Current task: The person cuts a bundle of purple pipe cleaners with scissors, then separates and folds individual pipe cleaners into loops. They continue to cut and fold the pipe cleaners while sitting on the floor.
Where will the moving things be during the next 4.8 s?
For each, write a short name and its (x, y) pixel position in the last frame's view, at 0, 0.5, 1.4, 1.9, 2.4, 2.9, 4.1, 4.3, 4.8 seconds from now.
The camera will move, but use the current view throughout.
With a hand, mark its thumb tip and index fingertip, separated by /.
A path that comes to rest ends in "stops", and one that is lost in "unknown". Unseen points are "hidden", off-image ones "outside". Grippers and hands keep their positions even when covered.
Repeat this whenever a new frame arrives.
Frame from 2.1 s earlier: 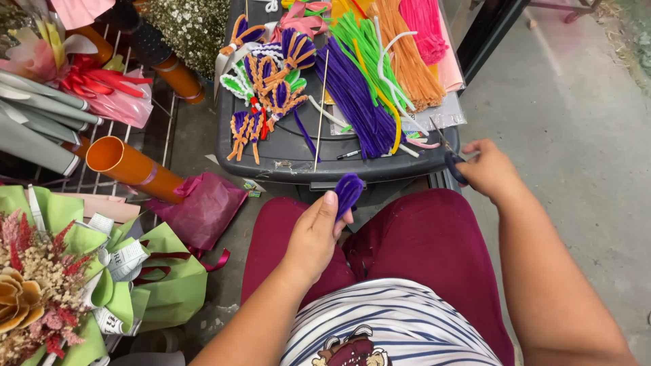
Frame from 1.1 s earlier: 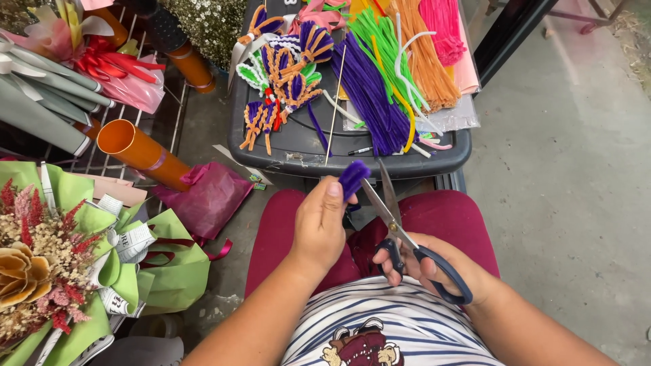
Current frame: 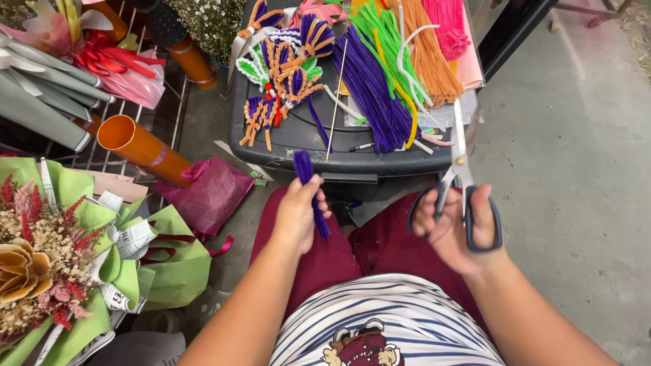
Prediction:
dark-handled scissors: (460, 168) (467, 155) (455, 137) stops
small purple pipe cleaner bundle: (311, 193) (300, 133) (311, 130) stops
purple pipe cleaner bundle: hidden hidden hidden hidden hidden (366, 104) (369, 168) (367, 180) (420, 213)
left hand: (317, 180)/(321, 182) (301, 117)/(303, 126) (340, 209)/(348, 204) (346, 209)/(354, 206) (346, 208)/(353, 206) (343, 209)/(352, 206) (378, 126)/(391, 140) (384, 153)/(396, 174) (438, 232)/(450, 203)
right hand: (490, 189)/(428, 197) (454, 160)/(450, 169) (454, 154)/(471, 148) (387, 129)/(385, 111) (391, 142)/(391, 123) (387, 141)/(390, 133) (383, 241)/(381, 251) (376, 244)/(377, 253) (454, 218)/(466, 175)

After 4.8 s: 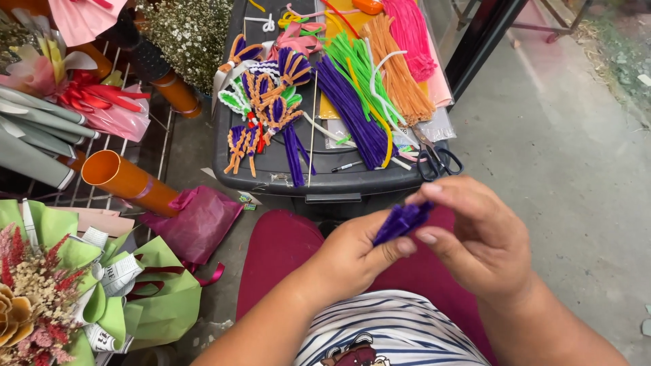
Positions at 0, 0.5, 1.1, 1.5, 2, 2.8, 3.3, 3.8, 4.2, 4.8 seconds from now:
purple pipe cleaner bundle: (395, 228) (397, 244) (408, 254) (407, 251) (411, 249) (425, 286) (425, 260) (324, 254) (366, 225) (394, 193)
left hand: (412, 245)/(423, 216) (421, 261)/(426, 254) (431, 278)/(423, 268) (431, 270)/(413, 269) (429, 266)/(432, 254) (435, 318)/(451, 305) (414, 261)/(427, 281) (393, 237)/(383, 236) (367, 240)/(346, 234) (339, 219)/(316, 227)
right hand: (424, 231)/(430, 190) (420, 236)/(412, 218) (431, 252)/(445, 224) (427, 253)/(456, 223) (436, 251)/(477, 232) (457, 326)/(417, 277) (443, 259)/(441, 253) (415, 239)/(393, 213) (481, 192)/(463, 187) (519, 168)/(504, 161)

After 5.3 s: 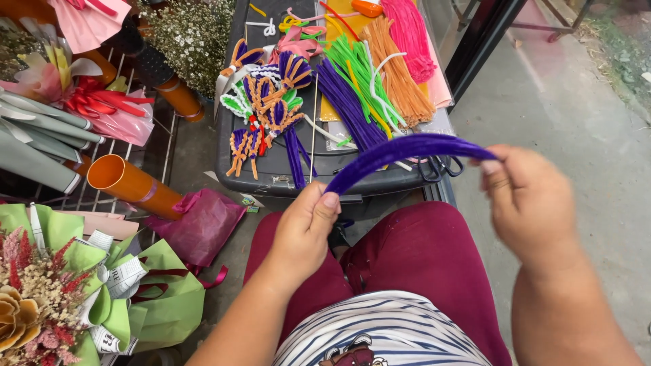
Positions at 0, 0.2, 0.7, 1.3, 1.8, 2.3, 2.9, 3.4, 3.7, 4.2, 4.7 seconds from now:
dark-handled scissors: (433, 160) (433, 160) (433, 160) (433, 160) (433, 160) (433, 160) (433, 160) (433, 160) (433, 160) (428, 152) (425, 149)
purple pipe cleaner bundle: (392, 150) (368, 126) (376, 139) (383, 150) (372, 145) (345, 204) (380, 216) (399, 223) (411, 214) (377, 201) (349, 185)
left hand: (332, 195)/(336, 215) (340, 180)/(357, 196) (352, 180)/(365, 196) (356, 186)/(365, 195) (354, 182)/(369, 185) (395, 237)/(392, 230) (402, 238)/(380, 250) (402, 250)/(386, 239) (388, 238)/(389, 221) (365, 224)/(366, 240) (339, 203)/(354, 228)
right hand: (490, 163)/(475, 163) (411, 200)/(394, 208) (379, 208)/(368, 217) (365, 217)/(352, 235) (377, 219)/(370, 239) (362, 245)/(366, 258) (440, 227)/(418, 160) (384, 213)/(388, 190) (396, 206)/(400, 189) (469, 167)/(440, 122) (430, 167)/(443, 142)

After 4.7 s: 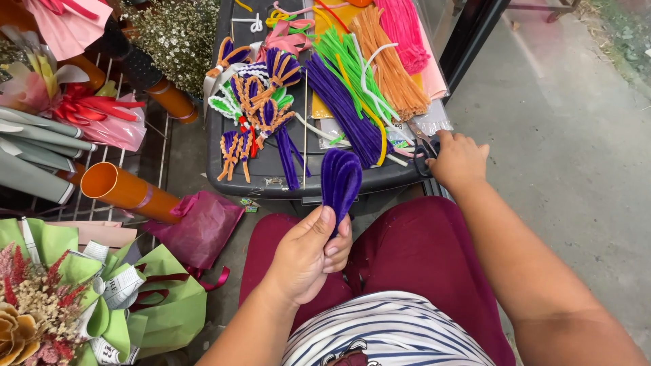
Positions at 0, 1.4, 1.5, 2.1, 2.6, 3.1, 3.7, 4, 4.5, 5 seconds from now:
dark-handled scissors: (422, 142) (398, 319) (403, 328) outside outside outside outside (414, 340) (447, 174) (416, 146)
purple pipe cleaner bundle: (340, 188) (315, 216) (316, 216) (370, 286) (371, 304) (362, 313) (363, 317) (353, 303) (262, 238) (264, 220)
left hand: (330, 208)/(346, 233) (305, 249)/(326, 266) (304, 252)/(326, 266) (342, 318)/(349, 295) (340, 336)/(350, 303) (328, 335)/(336, 310) (337, 336)/(331, 314) (328, 319)/(324, 306) (276, 248)/(283, 247) (280, 231)/(277, 219)
right hand: (428, 161)/(440, 135) outside/(367, 340) outside/(370, 348) outside outside outside outside outside (449, 191)/(460, 196) (421, 162)/(431, 146)

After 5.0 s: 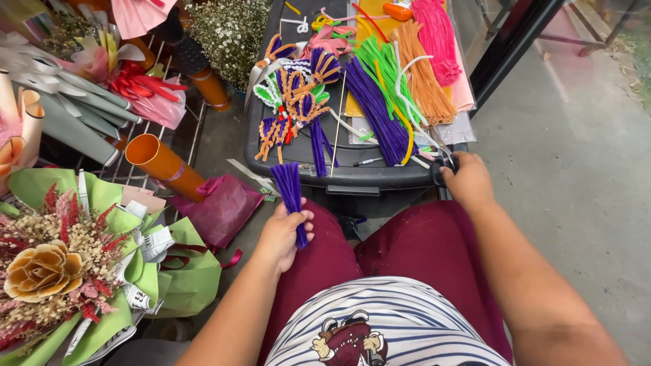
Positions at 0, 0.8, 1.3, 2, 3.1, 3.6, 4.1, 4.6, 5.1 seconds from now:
purple pipe cleaner bundle: (293, 201) (316, 131) (327, 144) stops
purple pipe cleaner bundle: hidden hidden hidden hidden (352, 107) (391, 134) (415, 176) (436, 217) (421, 232)
left hand: (308, 213)/(304, 202) (325, 155)/(302, 137) (375, 158)/(371, 144) (399, 130)/(376, 141) (360, 125)/(367, 136) (399, 133)/(410, 139) (381, 240)/(376, 240) (409, 218)/(427, 181) (435, 222)/(428, 221)
right hand: (443, 169)/(454, 155) (414, 221)/(416, 201) (415, 221)/(416, 203) (411, 216)/(411, 204) (412, 217)/(410, 208) (412, 216)/(410, 207) (427, 154)/(415, 141) (424, 218)/(413, 222) (406, 254)/(410, 191)

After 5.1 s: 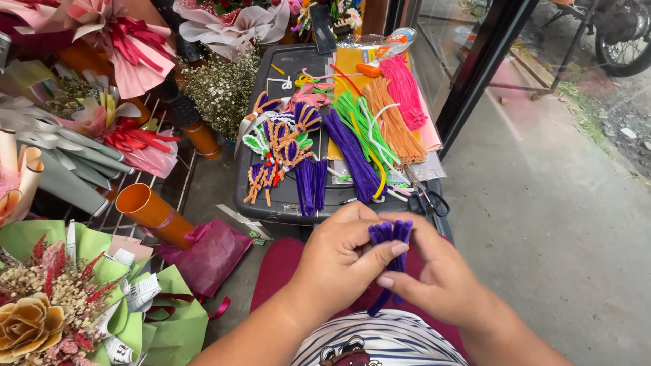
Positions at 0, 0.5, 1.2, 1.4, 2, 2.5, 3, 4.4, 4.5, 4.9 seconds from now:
purple pipe cleaner bundle: (391, 254) (405, 251) (405, 254) (425, 247) (424, 248) (423, 259) (432, 247) (311, 199) (311, 199) (323, 225)
left hand: (400, 244)/(395, 243) (415, 258)/(410, 250) (418, 245)/(410, 239) (417, 244)/(413, 237) (419, 244)/(421, 236) (421, 246)/(431, 257) (424, 258)/(434, 280) (201, 147)/(215, 163) (199, 148)/(214, 163) (251, 159)/(277, 177)
right hand: (380, 276)/(380, 219) (415, 257)/(417, 238) (430, 250)/(431, 236) (428, 252)/(432, 237) (429, 250)/(431, 239) (428, 253)/(434, 235) (440, 254)/(447, 197) (442, 228)/(436, 216) (442, 227)/(436, 214) (435, 238)/(437, 236)

